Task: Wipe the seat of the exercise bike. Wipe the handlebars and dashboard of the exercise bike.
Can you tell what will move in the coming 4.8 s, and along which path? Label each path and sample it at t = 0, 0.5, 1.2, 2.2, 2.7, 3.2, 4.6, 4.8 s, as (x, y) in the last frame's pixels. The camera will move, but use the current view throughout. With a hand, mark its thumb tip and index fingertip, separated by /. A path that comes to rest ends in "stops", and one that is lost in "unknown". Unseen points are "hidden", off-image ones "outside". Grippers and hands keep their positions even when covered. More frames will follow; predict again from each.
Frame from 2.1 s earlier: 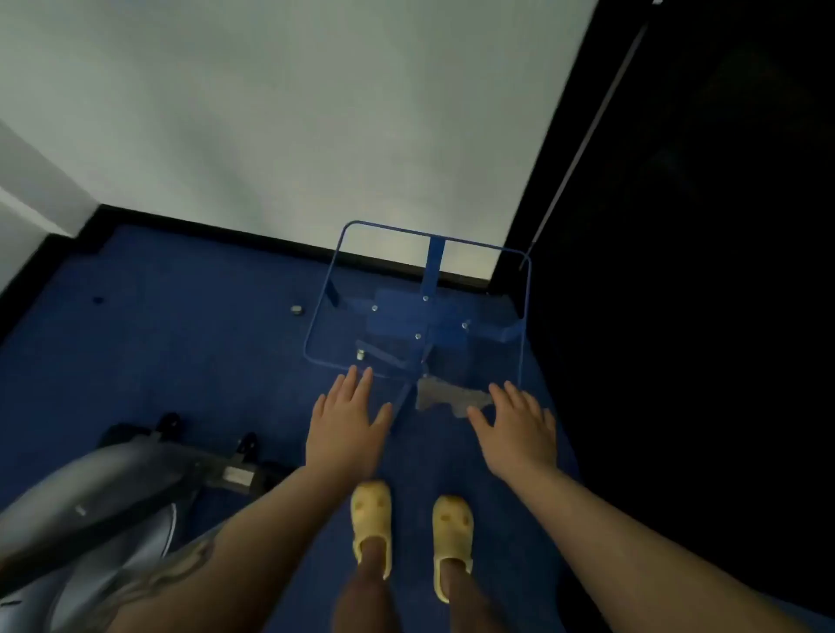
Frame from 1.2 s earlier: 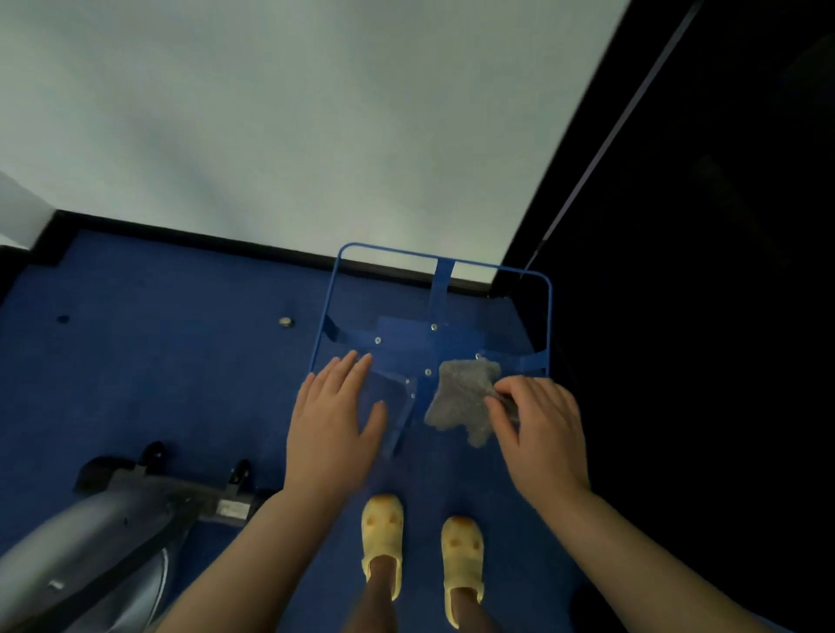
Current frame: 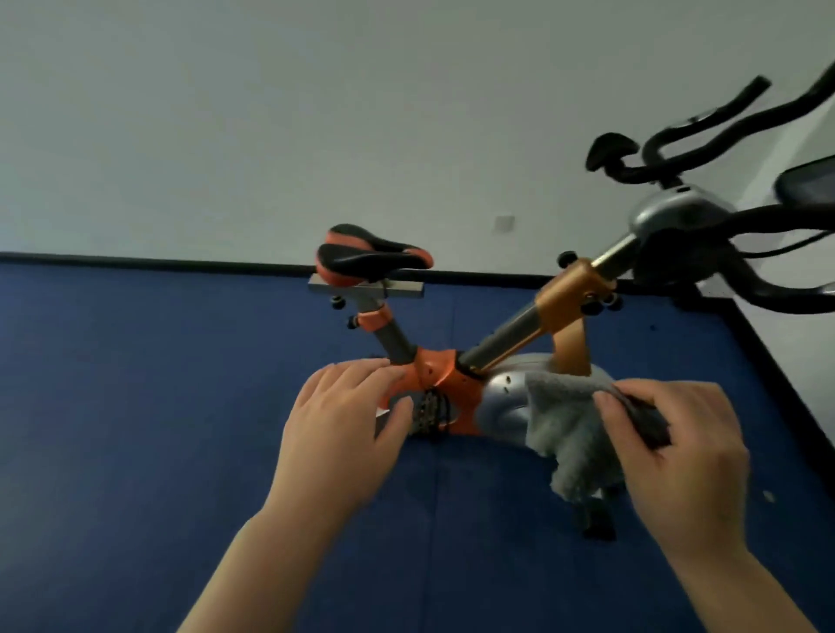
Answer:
small gray towel: (581, 428) (310, 360) (227, 220) (332, 147) (399, 110) (469, 102) (590, 132) (610, 129)
left hand: (403, 404)/(403, 373) (187, 342)/(195, 324) (142, 216)/(150, 211) (312, 132)/(321, 132) (412, 102)/(423, 104) (486, 106)/(499, 109) (614, 127)/(629, 129) (614, 130)/(630, 130)
right hand: (607, 398)/(614, 392) (303, 328)/(313, 326) (221, 196)/(230, 199) (340, 136)/(340, 138) (410, 106)/(411, 108) (484, 100)/(482, 102) (590, 139)/(590, 139) (608, 135)/(613, 138)

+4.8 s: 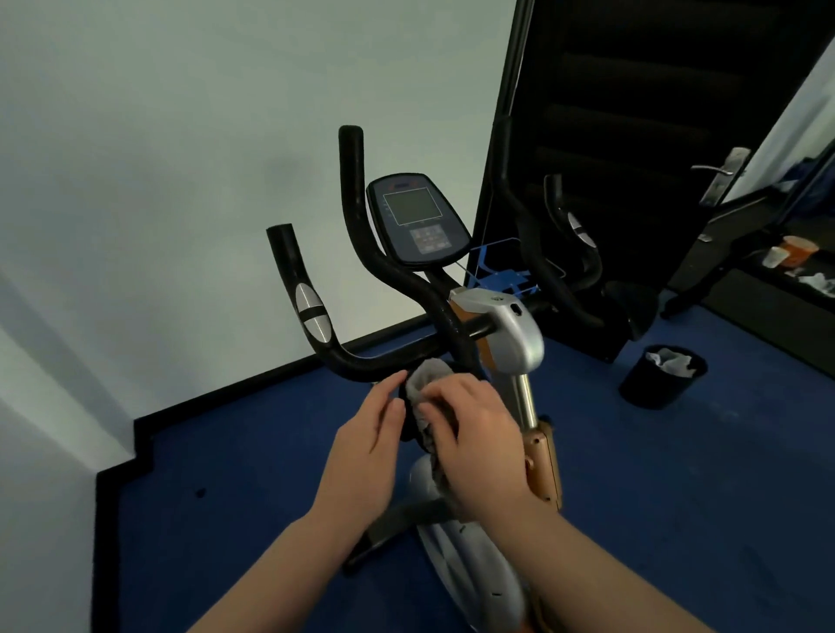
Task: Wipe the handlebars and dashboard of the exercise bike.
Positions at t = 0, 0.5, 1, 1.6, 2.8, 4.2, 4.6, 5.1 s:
small gray towel: (428, 398) (431, 386) (451, 378) (459, 453) (450, 442) (480, 349) (476, 347) (481, 353)
left hand: (401, 401)/(412, 370) (399, 400)/(411, 370) (399, 400)/(412, 373) (401, 402)/(412, 370) (372, 408)/(396, 404) (418, 352)/(428, 339) stops
right hand: (425, 404)/(423, 398) (416, 419)/(419, 385) (459, 406)/(455, 383) (477, 440)/(488, 425) (429, 397)/(411, 378) (470, 361)/(467, 339) (466, 353)/(464, 336) (464, 360)/(466, 346)

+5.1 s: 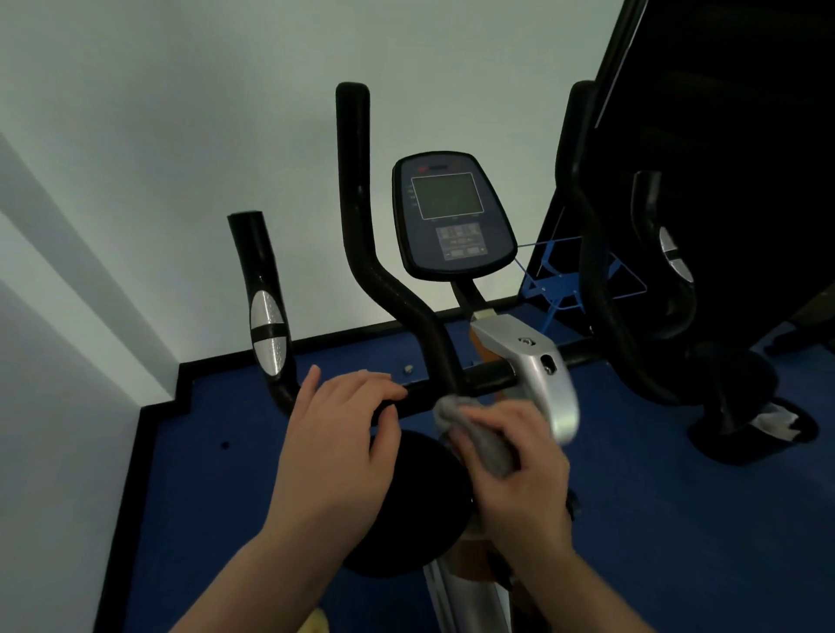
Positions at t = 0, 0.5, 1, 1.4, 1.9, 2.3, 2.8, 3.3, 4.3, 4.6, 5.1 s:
small gray towel: (475, 429) (437, 346) (363, 265) (356, 222) (376, 168) (386, 106) (359, 197) (360, 219) (330, 151) (357, 246) (464, 382)
left hand: (392, 411)/(413, 396) (393, 409)/(410, 388) (286, 253)/(269, 196) (277, 249)/(265, 197) (288, 240)/(283, 206) (287, 233)/(288, 205) (288, 236)/(286, 209) (285, 236)/(286, 209) (282, 232)/(285, 203) (287, 232)/(283, 200) (384, 368)/(399, 333)
right hand: (448, 436)/(456, 415) (431, 348)/(429, 325) (360, 264)/(355, 247) (348, 207)/(345, 194) (368, 141)/(366, 117) (378, 81)/(369, 62) (364, 177)/(364, 171) (345, 188)/(356, 185) (324, 156)/(326, 160) (335, 258)/(328, 248) (434, 396)/(427, 378)

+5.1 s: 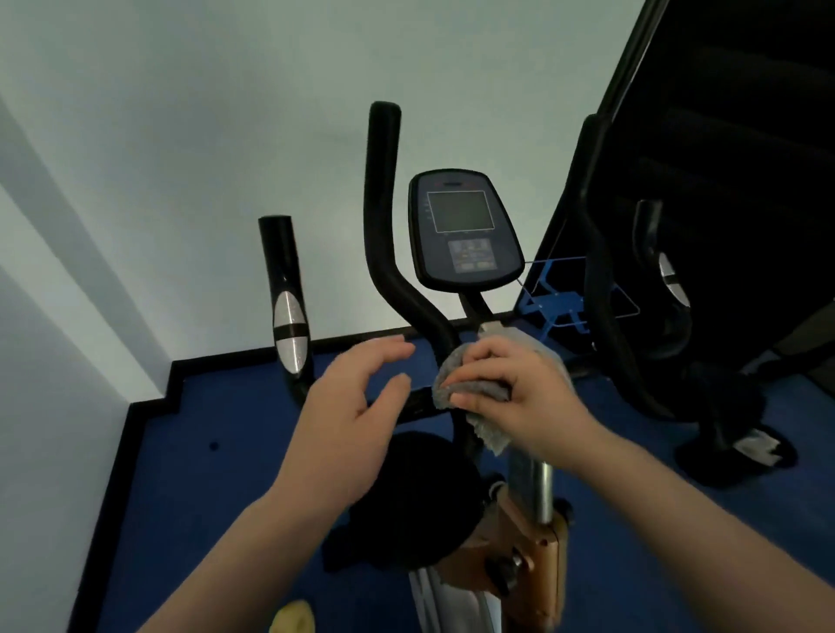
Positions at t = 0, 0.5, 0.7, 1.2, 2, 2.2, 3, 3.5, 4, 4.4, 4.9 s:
small gray towel: (478, 389) (491, 382) (493, 364) (491, 370) (509, 399) (494, 386) (417, 389) (355, 415) (298, 387) (280, 327) (277, 260)
left hand: (406, 371)/(420, 338) (413, 421)/(419, 385) (415, 421)/(417, 386) (415, 418)/(415, 380) (417, 418)/(415, 377) (415, 422)/(415, 383) (316, 389)/(324, 363) (297, 404)/(314, 376) (277, 280)/(300, 250) (259, 254)/(293, 216) (257, 260)/(289, 212)
right hand: (449, 401)/(442, 384) (485, 377)/(472, 363) (493, 356)/(475, 354) (493, 352)/(478, 352) (495, 360)/(486, 367) (483, 362)/(477, 378) (419, 423)/(407, 416) (349, 426)/(352, 402) (291, 376)/(305, 378) (254, 339)/(304, 308) (269, 260)/(298, 235)

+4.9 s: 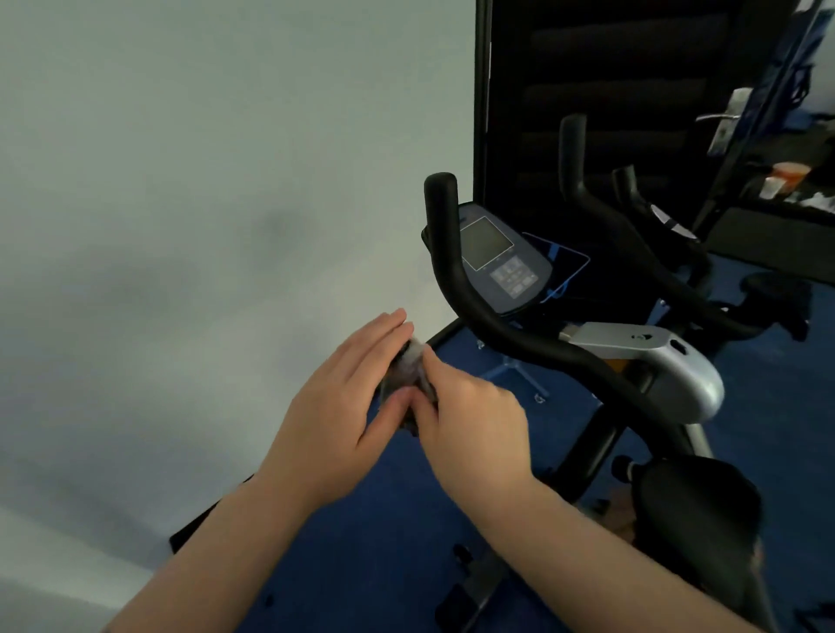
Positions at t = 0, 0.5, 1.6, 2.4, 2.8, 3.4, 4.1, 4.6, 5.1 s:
small gray towel: (410, 373) (416, 396) (546, 516) (577, 456) (501, 490) (414, 369) (434, 430) (556, 483) (543, 482)
left hand: (408, 384)/(411, 320) (396, 385)/(399, 320) (476, 430)/(480, 424) (477, 428)/(487, 419) (447, 397)/(447, 367) (405, 369)/(415, 314) (409, 372)/(419, 326) (490, 444)/(497, 409) (518, 509)/(501, 438)
right hand: (407, 378)/(412, 339) (412, 395)/(405, 349) (520, 491)/(525, 487) (597, 471)/(548, 438) (480, 488)/(508, 485) (407, 373)/(416, 367) (426, 388)/(428, 393) (559, 486)/(531, 473) (560, 504)/(543, 498)

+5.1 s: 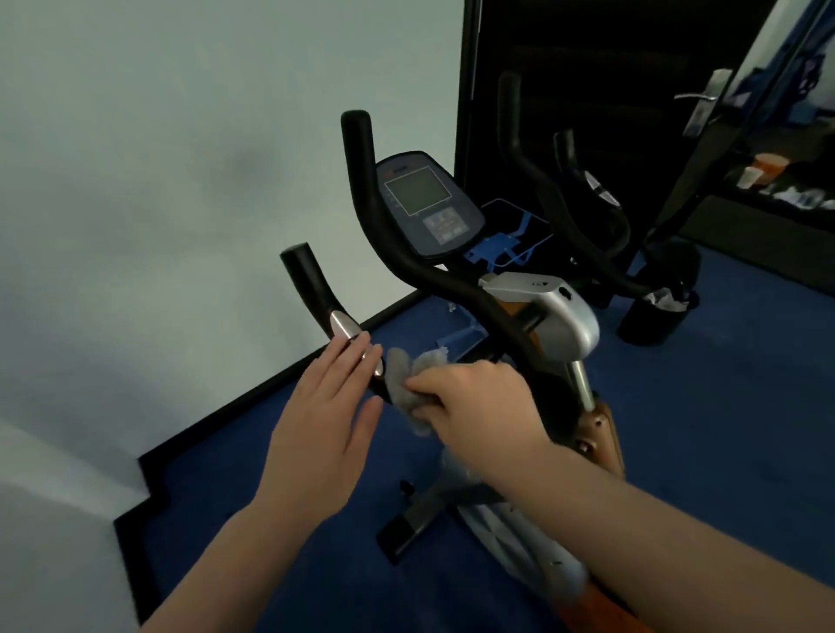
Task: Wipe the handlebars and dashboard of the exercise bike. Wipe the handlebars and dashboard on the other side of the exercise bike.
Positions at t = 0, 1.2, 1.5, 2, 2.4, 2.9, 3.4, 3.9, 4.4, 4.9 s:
small gray towel: (411, 381) hidden hidden hidden outside outside outside (829, 223) (708, 213) (680, 252)
left hand: (379, 394)/(379, 342) outside unknown

